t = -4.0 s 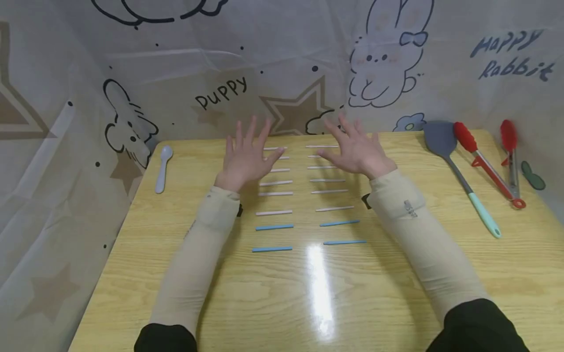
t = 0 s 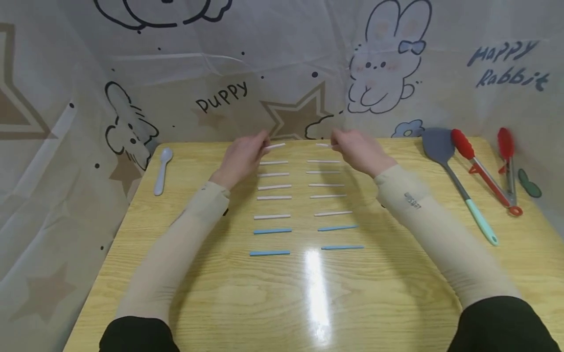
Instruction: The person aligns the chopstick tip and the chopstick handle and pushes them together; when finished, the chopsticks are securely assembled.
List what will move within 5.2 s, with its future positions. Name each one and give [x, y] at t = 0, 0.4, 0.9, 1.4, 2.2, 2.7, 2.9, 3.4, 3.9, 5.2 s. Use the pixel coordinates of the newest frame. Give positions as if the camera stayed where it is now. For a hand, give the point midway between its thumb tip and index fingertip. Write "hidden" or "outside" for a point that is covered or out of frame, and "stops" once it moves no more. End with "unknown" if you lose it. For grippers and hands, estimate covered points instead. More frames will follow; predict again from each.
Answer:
pale pink chopstick handle: [271, 147] [280, 156] [280, 170] [284, 171] [289, 173] [292, 172] [293, 172] [292, 172] [294, 175] [292, 177]
pale pink chopstick tip: [329, 146] [331, 153] [322, 166] [316, 171] [312, 172] [312, 171] [312, 171] [311, 171] [313, 173] [304, 173]
left hand: [270, 149] [278, 159] [276, 171] [282, 172] [284, 174] [285, 173] [285, 172] [282, 173] [284, 174] [288, 181]
right hand: [331, 149] [335, 156] [328, 168] [323, 173] [324, 173] [324, 173] [324, 171] [324, 170] [327, 172] [306, 172]

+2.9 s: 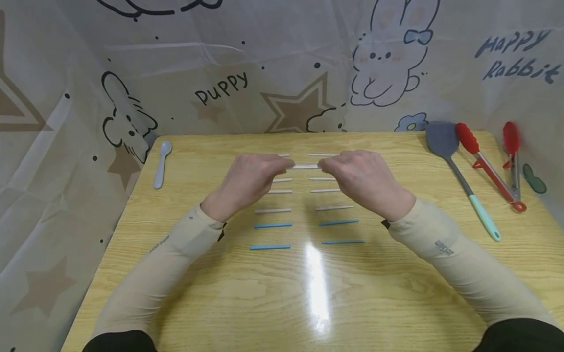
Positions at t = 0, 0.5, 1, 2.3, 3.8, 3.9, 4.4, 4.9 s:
pale pink chopstick handle: [294, 167] [293, 167] [295, 170] [292, 173] [204, 183] [203, 183] [196, 188] [193, 188]
pale pink chopstick tip: [314, 166] [313, 166] [314, 168] [305, 168] [213, 151] [211, 151] [203, 161] [200, 161]
left hand: [286, 167] [283, 168] [284, 169] [288, 176] [210, 169] [209, 170] [202, 174] [199, 175]
right hand: [326, 166] [326, 165] [329, 167] [307, 167] [323, 151] [323, 151] [325, 153] [322, 157]

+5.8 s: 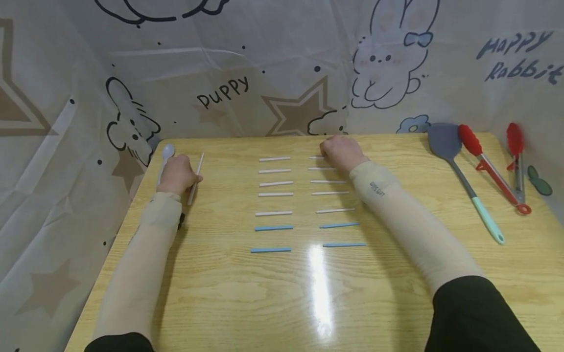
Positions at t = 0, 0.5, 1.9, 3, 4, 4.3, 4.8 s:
pale pink chopstick tip: [322, 156] [323, 155] [301, 149] [311, 145] [317, 152] [313, 154] [309, 155]
left hand: [200, 178] [210, 163] [276, 160] [263, 154] [275, 157] [278, 159] [280, 159]
right hand: [323, 157] [329, 154] [306, 150] [317, 146] [321, 154] [317, 157] [316, 158]

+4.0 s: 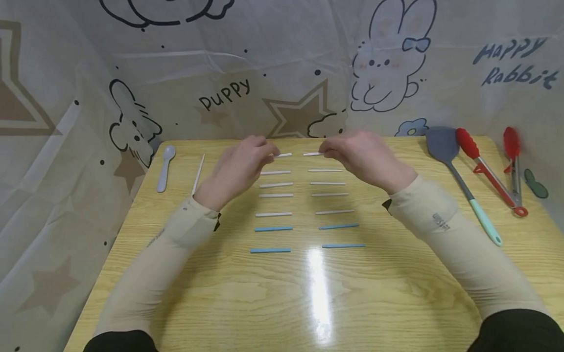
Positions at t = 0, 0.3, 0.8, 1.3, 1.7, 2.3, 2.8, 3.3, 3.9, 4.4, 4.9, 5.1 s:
pale pink chopstick handle: [279, 155] [282, 157] [285, 157] [287, 158] [289, 157] [291, 161] [288, 159] [293, 168] [278, 166] [243, 163] [217, 187] [215, 188]
pale pink chopstick tip: [317, 154] [313, 155] [310, 156] [308, 157] [309, 157] [309, 159] [307, 159] [303, 164] [295, 156] [261, 147] [234, 155] [229, 158]
left hand: [276, 158] [279, 160] [280, 160] [281, 161] [283, 160] [282, 161] [279, 159] [288, 169] [277, 170] [248, 166] [228, 170] [224, 172]
right hand: [321, 155] [317, 158] [316, 159] [315, 159] [315, 159] [315, 160] [314, 161] [310, 164] [307, 158] [317, 159] [319, 162] [319, 165]

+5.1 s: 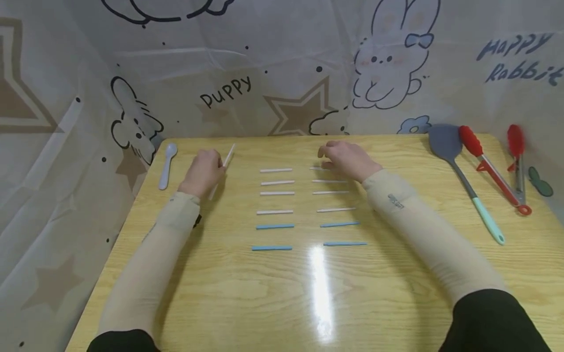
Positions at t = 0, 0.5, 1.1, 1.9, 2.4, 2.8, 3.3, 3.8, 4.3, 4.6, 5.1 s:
pale pink chopstick handle: [216, 186] [208, 188] [207, 187] [203, 190] [201, 191] [203, 186] stops
pale pink chopstick tip: [230, 155] [220, 159] [216, 158] [213, 161] stops
pale pink chopstick handle: [277, 170] [277, 170] [277, 170] [277, 170] [277, 170] [277, 170] [277, 170] [277, 170] [280, 170] [280, 168] [270, 156]
pale pink chopstick tip: [323, 168] [320, 167] [320, 166] [322, 167] [322, 168] [323, 164] [312, 156] [306, 159] [311, 162] [312, 162] [318, 162]
left hand: [225, 170] [216, 172] [214, 173] [209, 170] [209, 171] [210, 168] [247, 159] [263, 163] [274, 172] [269, 170] [264, 160]
right hand: [320, 163] [321, 169] [321, 170] [323, 169] [328, 168] [326, 164] [313, 160] [306, 163] [308, 166] [310, 166] [314, 164]

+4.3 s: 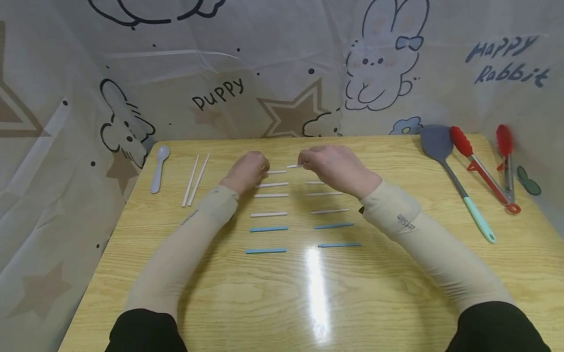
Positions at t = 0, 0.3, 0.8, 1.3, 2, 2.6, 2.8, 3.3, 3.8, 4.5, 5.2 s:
pale pink chopstick handle: [272, 172] [273, 171] [262, 158] [266, 160] [269, 161] [272, 164] [273, 164] [279, 165] [279, 165] [280, 166] [280, 173]
left hand: [268, 173] [263, 172] [257, 162] [265, 162] [268, 164] [270, 166] [271, 167] [272, 167] [270, 165] [267, 167] [275, 175]

